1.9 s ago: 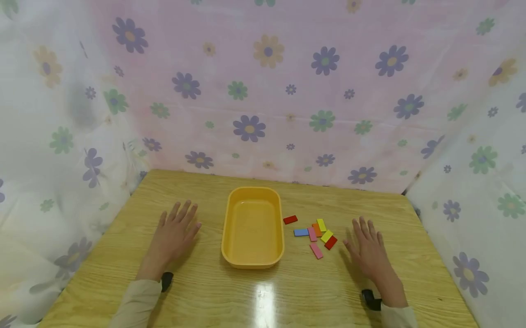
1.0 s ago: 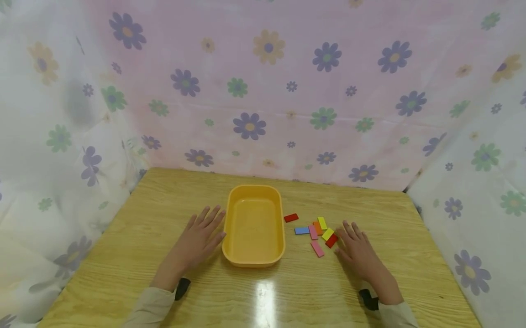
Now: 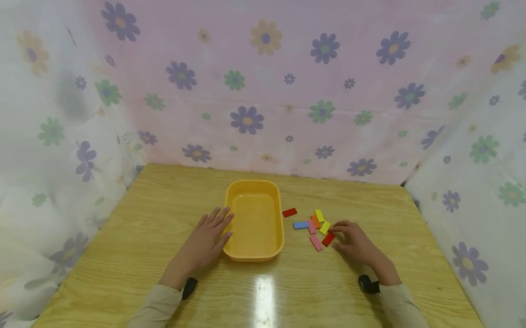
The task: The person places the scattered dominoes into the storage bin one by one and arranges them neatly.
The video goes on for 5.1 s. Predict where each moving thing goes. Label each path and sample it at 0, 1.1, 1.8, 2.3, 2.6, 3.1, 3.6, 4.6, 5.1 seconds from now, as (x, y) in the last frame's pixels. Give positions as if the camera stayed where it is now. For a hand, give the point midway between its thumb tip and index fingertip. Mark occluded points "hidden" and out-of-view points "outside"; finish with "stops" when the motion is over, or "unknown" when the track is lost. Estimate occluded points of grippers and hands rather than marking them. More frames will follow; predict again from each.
red domino: (328, 239) (327, 241) (322, 236) (313, 230) (309, 231) (299, 229) (285, 224) (257, 201) (249, 198)
right hand: (325, 238) (324, 243) (318, 239) (311, 233) (307, 230) (298, 225) (287, 219) (257, 196) (250, 192)

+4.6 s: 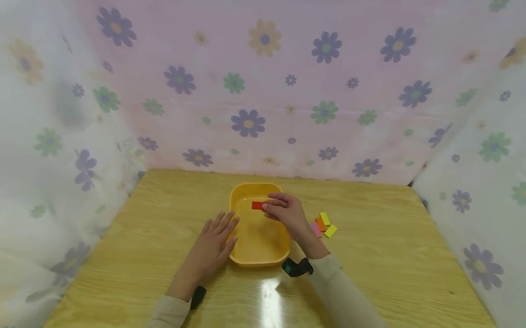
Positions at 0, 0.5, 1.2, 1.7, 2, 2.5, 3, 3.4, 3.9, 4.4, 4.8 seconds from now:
red domino: (260, 206) (252, 202) (247, 205) stops
right hand: (260, 200) (252, 196) (247, 201) (246, 201) (247, 203) (248, 205) (249, 206) (249, 197) (279, 185) (308, 211) (313, 229)

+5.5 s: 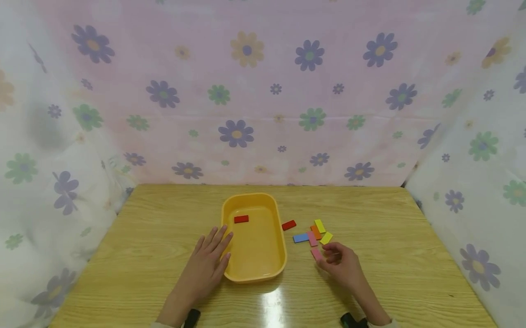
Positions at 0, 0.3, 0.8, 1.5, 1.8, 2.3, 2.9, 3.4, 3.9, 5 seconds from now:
pink domino: (317, 255) (317, 255) (317, 256) (316, 257) (315, 255) (314, 256) (307, 254) (301, 254) (294, 250) (263, 223)
right hand: (314, 255) (311, 256) (312, 255) (311, 254) (311, 253) (311, 253) (306, 249) (301, 249) (295, 245) (261, 217)

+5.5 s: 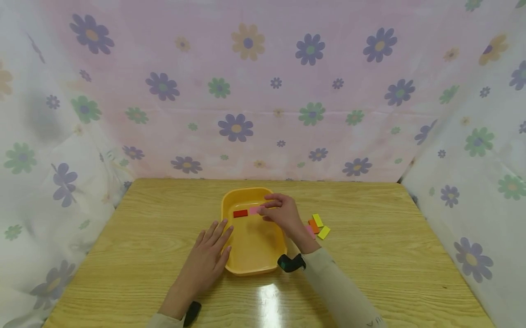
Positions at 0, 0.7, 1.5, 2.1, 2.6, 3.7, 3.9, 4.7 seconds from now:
pink domino: (256, 210) (243, 219) stops
right hand: (255, 204) (243, 211) (243, 214) (242, 214) (243, 214) (283, 192) (305, 201) (320, 226)

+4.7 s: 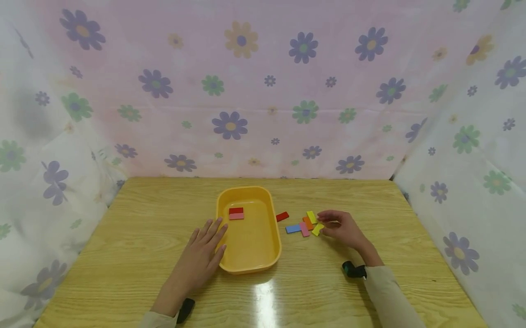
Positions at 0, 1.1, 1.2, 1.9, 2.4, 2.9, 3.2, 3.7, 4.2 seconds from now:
yellow domino: (318, 230) (316, 232) (317, 232) (310, 232) (304, 236) (294, 239) (285, 238) (269, 231) (256, 222)
right hand: (314, 223) (312, 233) (313, 233) (306, 235) (301, 238) (293, 234) (285, 234) (269, 227) (257, 217)

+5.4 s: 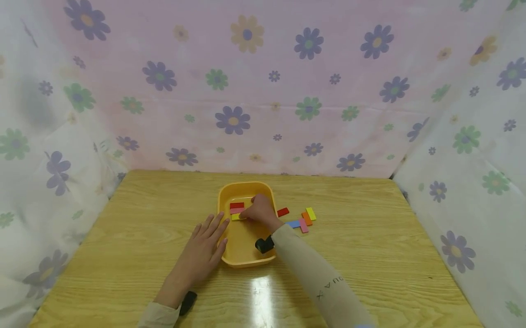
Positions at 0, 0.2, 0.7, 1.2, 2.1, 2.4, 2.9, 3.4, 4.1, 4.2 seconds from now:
yellow domino: (311, 213) (311, 213) (311, 213) (311, 213) (311, 213) (311, 213) (311, 214) (311, 214) (315, 223) (314, 224)
right hand: (241, 210) (240, 211) (242, 207) (242, 205) (243, 198) (253, 188) (296, 203) (305, 214) (309, 221) (311, 222)

